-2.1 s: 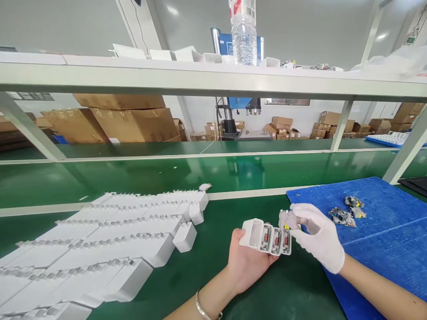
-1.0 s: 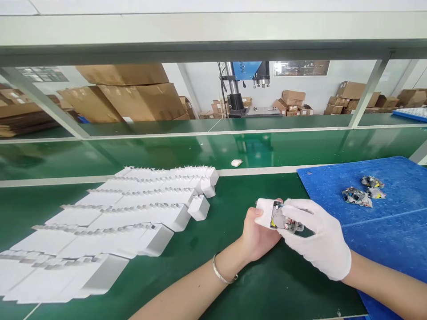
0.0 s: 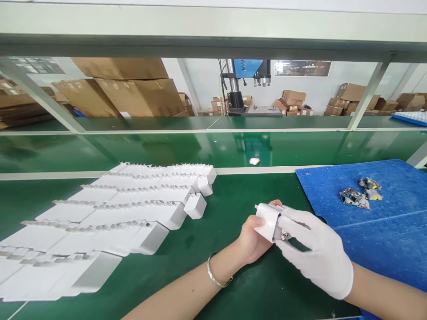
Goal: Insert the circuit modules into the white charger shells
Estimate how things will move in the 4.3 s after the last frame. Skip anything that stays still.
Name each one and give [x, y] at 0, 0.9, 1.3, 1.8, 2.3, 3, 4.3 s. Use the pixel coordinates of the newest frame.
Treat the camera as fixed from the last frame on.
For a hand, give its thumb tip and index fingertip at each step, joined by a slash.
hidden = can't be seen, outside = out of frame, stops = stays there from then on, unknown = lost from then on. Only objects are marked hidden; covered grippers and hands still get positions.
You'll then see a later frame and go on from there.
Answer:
first bunch of four white charger shells: [270, 222] [283, 222] [291, 179] [325, 152] [335, 154] stops
pair of white charger shells: [195, 204] [195, 204] [195, 204] [195, 204] [192, 209] [201, 178] [262, 207]
circuit module with grey coating: hidden hidden hidden hidden hidden [297, 198] [281, 215]
left hand: [265, 222]/[281, 210] [277, 232]/[278, 195] [270, 207]/[262, 182] [263, 207]/[268, 196] [204, 197]/[211, 191] [220, 186]/[212, 172] [251, 202]/[263, 192]
right hand: [282, 236]/[275, 220] [276, 241]/[278, 227] [287, 178]/[288, 178] [297, 153]/[306, 146] [293, 162]/[293, 162] [290, 196]/[287, 186] [286, 226]/[285, 214]

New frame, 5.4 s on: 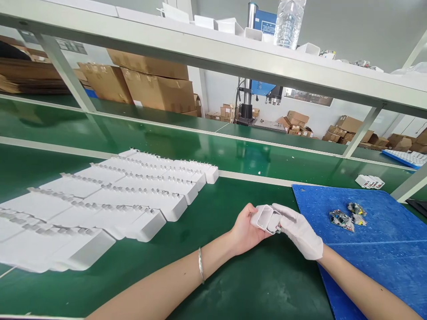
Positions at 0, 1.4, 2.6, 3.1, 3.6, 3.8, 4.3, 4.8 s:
circuit module with grey coating: [276, 224] [277, 221] [271, 221] [270, 218] stops
dark circuit module: [338, 218] [338, 218] [338, 218] [325, 207] [334, 202] [338, 200] [302, 208] [296, 206]
left hand: [260, 210]/[271, 210] [258, 208]/[268, 208] [259, 198]/[269, 206] [260, 199]/[264, 206] stops
right hand: [278, 219]/[271, 206] [277, 231]/[275, 214] [294, 204]/[287, 201] [323, 218]/[327, 216] unknown

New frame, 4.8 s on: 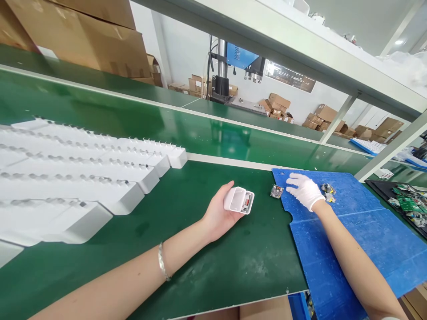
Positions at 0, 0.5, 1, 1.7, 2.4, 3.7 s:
pair of white charger shells: [239, 201] [239, 201] [239, 202] [239, 201] [244, 207] [245, 209]
dark circuit module: [276, 192] [276, 192] [275, 191] [279, 192] [253, 209] [252, 211]
left hand: [235, 184]/[241, 191] [235, 185]/[240, 192] [236, 186]/[241, 192] [236, 185]/[242, 192] [244, 187]/[245, 194] [247, 188]/[246, 195]
right hand: [288, 188]/[285, 182] [283, 194]/[281, 187] [282, 194]/[266, 181] [283, 199]/[279, 188] [260, 214]/[256, 205] [261, 217]/[255, 207]

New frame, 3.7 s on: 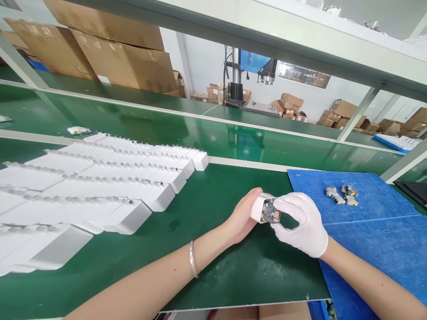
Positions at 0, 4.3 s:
pair of white charger shells: [262, 209] [330, 161]
left hand: [264, 189]/[263, 196] [228, 251]/[236, 253]
right hand: [278, 218]/[273, 208] [366, 242]/[359, 231]

